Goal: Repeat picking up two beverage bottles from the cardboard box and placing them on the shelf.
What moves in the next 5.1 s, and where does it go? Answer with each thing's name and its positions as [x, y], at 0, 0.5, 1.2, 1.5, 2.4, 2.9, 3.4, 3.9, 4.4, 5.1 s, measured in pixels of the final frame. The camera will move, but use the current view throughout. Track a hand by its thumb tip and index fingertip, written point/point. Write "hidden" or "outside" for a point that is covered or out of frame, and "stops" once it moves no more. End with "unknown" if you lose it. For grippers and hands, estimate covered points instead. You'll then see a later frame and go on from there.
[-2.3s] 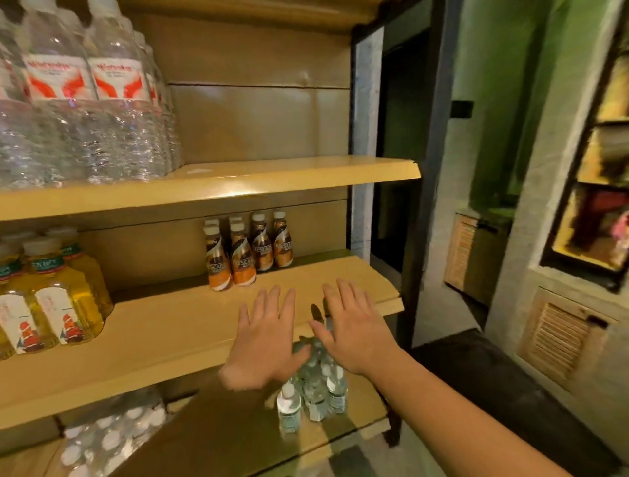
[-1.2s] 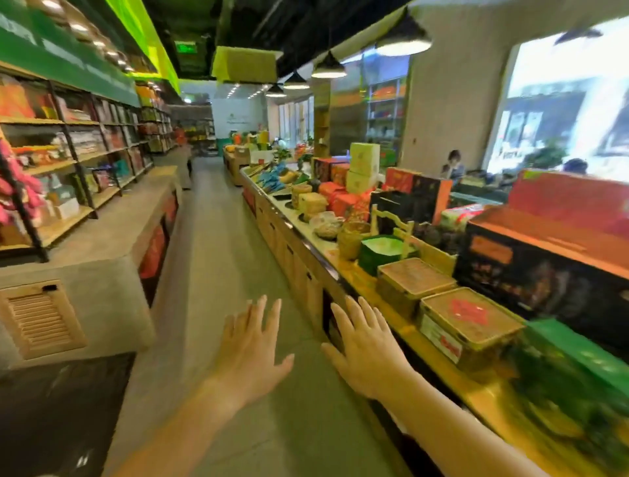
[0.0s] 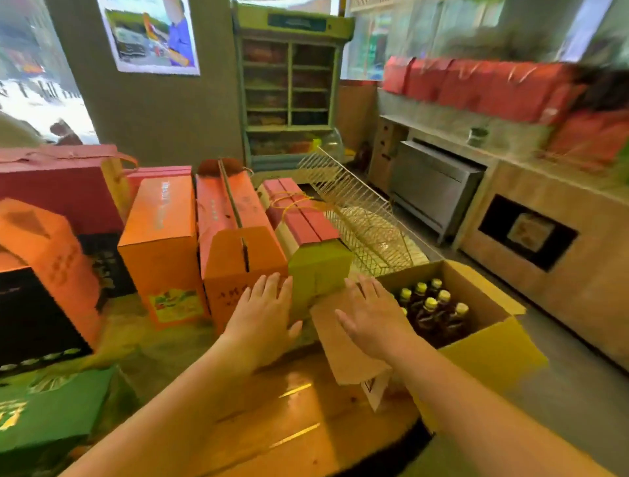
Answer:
Nescafe coffee bottle: hidden [419, 309] [396, 327] [394, 332] [395, 252] [394, 190] hidden hidden hidden hidden
Nescafe coffee bottle: [426, 320] [426, 313] [426, 309] [417, 318] [438, 243] [428, 176] outside hidden hidden hidden
left hand: [304, 316]/[290, 269] [404, 298]/[388, 268] [405, 330]/[377, 319] [403, 339]/[389, 331] [406, 268]/[387, 255] [388, 216]/[365, 201] unknown
right hand: [337, 307]/[349, 274] [419, 289]/[421, 270] [420, 314]/[431, 311] [422, 327]/[415, 312] [424, 262]/[424, 247] [379, 203]/[385, 183] outside/[133, 407] unknown

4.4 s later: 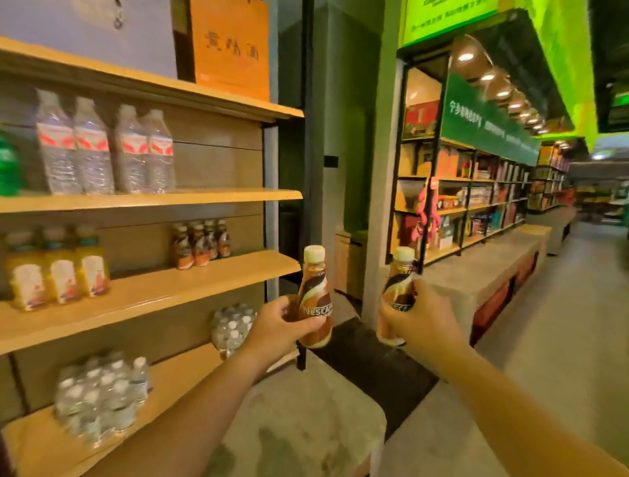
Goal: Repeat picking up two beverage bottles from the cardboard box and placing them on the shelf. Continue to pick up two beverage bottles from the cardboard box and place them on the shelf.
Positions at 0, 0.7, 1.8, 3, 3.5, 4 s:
Nescafe coffee bottle: [314, 298] [223, 253] [223, 248] hidden [220, 242] [220, 242]
Nescafe coffee bottle: [397, 297] [267, 247] [239, 245] [229, 241] stops
left hand: [323, 318]/[312, 303] [232, 264]/[225, 252] [233, 260]/[216, 251] unknown
right hand: [381, 308]/[397, 291] [260, 253]/[266, 246] [237, 259]/[241, 247] [229, 255]/[234, 255] [241, 252]/[246, 239] [275, 267]/[278, 252]

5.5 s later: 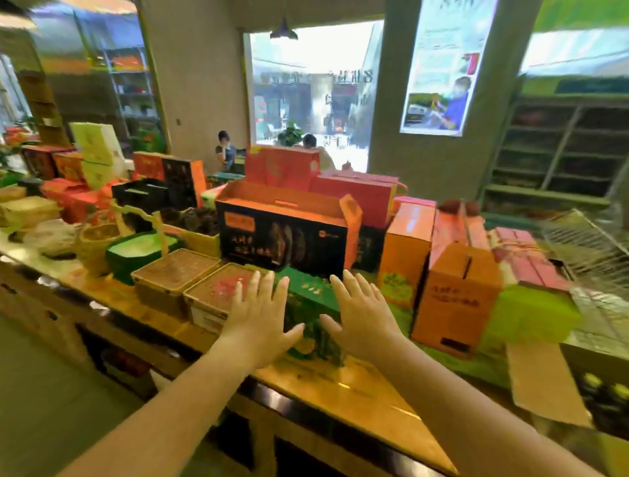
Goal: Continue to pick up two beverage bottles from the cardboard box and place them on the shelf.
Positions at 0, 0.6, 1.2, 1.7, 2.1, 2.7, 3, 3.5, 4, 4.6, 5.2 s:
Nescafe coffee bottle: hidden hidden [594, 387] [594, 387] [581, 395] [594, 389] [612, 367] outside [538, 283] outside hidden
Nescafe coffee bottle: hidden outside outside outside outside outside outside outside [569, 272] [206, 334] hidden
left hand: [306, 319]/[286, 271] [530, 303]/[517, 263] outside outside/[579, 381] [601, 413]/[565, 390] [604, 404]/[586, 387] [626, 384]/[606, 362] outside [557, 295]/[525, 276] outside unknown
right hand: [318, 311]/[331, 271] [552, 307]/[575, 282] outside outside outside outside outside outside [569, 289]/[566, 273] [203, 366]/[203, 331] unknown

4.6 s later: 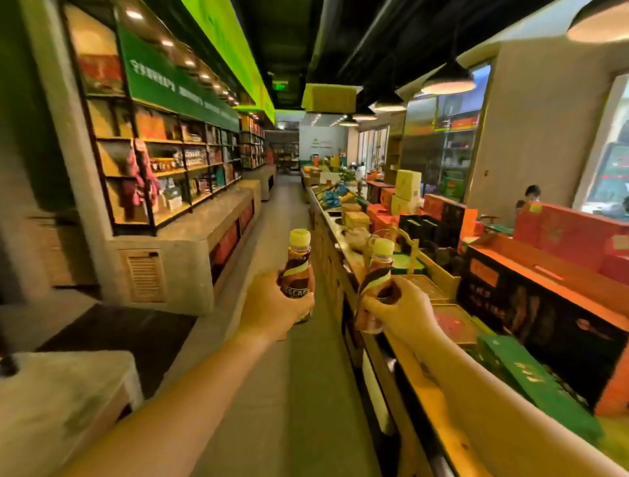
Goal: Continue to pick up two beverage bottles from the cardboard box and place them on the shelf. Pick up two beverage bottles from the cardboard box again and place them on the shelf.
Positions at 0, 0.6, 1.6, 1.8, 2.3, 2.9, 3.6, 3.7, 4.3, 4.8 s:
Nescafe coffee bottle: [297, 275] [84, 238] outside outside outside outside outside outside outside hidden
Nescafe coffee bottle: [374, 286] [166, 232] outside outside outside outside outside outside outside hidden
left hand: [312, 297]/[302, 286] [109, 246]/[85, 241] outside outside outside outside outside outside outside [110, 264]/[99, 238]
right hand: [365, 299]/[374, 285] [159, 243]/[165, 232] outside outside outside outside outside outside outside [150, 256]/[168, 235]

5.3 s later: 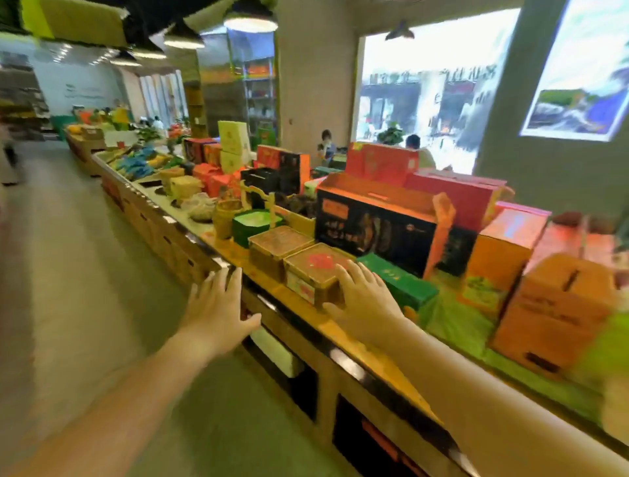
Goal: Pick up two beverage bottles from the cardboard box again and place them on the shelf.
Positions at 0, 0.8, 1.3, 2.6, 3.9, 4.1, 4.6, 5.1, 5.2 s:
Nescafe coffee bottle: hidden outside hidden outside outside outside [413, 267] outside outside
Nescafe coffee bottle: hidden outside hidden outside outside outside [523, 249] [119, 251] [17, 257]
left hand: [265, 309]/[238, 261] outside outside outside outside outside [461, 256]/[448, 242] outside outside
right hand: [325, 298]/[336, 260] outside outside outside outside outside [488, 250]/[472, 232] [93, 259]/[119, 244] outside/[16, 253]

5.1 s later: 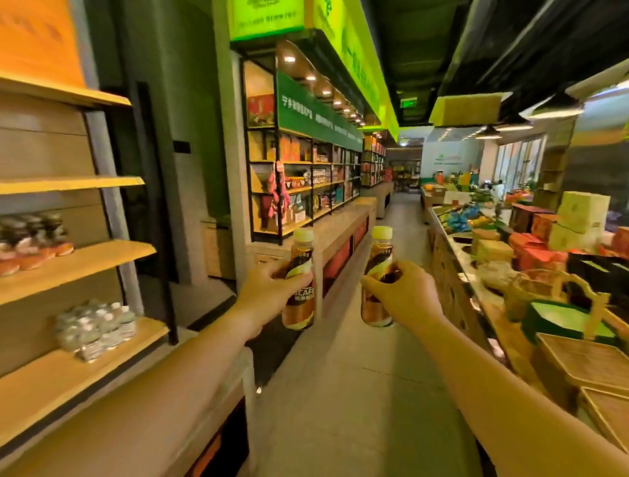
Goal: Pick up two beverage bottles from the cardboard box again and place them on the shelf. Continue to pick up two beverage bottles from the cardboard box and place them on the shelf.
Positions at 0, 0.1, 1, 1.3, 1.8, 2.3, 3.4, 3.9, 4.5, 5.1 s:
Nescafe coffee bottle: [300, 279] [271, 269] [64, 237] [55, 240] [65, 238] [61, 242] [48, 240] stops
Nescafe coffee bottle: [378, 277] [341, 260] [127, 227] [106, 230] [96, 232] [90, 237] [69, 233] [67, 237] [72, 234] [72, 234]
left hand: [313, 268]/[306, 260] [283, 258]/[278, 253] [71, 232]/[66, 231] [62, 235]/[45, 232] [69, 240]/[60, 234] [80, 252]/[56, 248] [59, 250]/[36, 249] [65, 255]/[38, 251] [79, 254]/[49, 236] [148, 254]/[136, 234]
right hand: [364, 276]/[380, 274] [329, 262]/[342, 259] [116, 231]/[124, 227] [96, 234]/[104, 232] [88, 237]/[94, 234] [91, 254]/[90, 240] [65, 248]/[70, 237] [69, 252]/[75, 237] [94, 246]/[93, 228] [163, 249]/[170, 230]

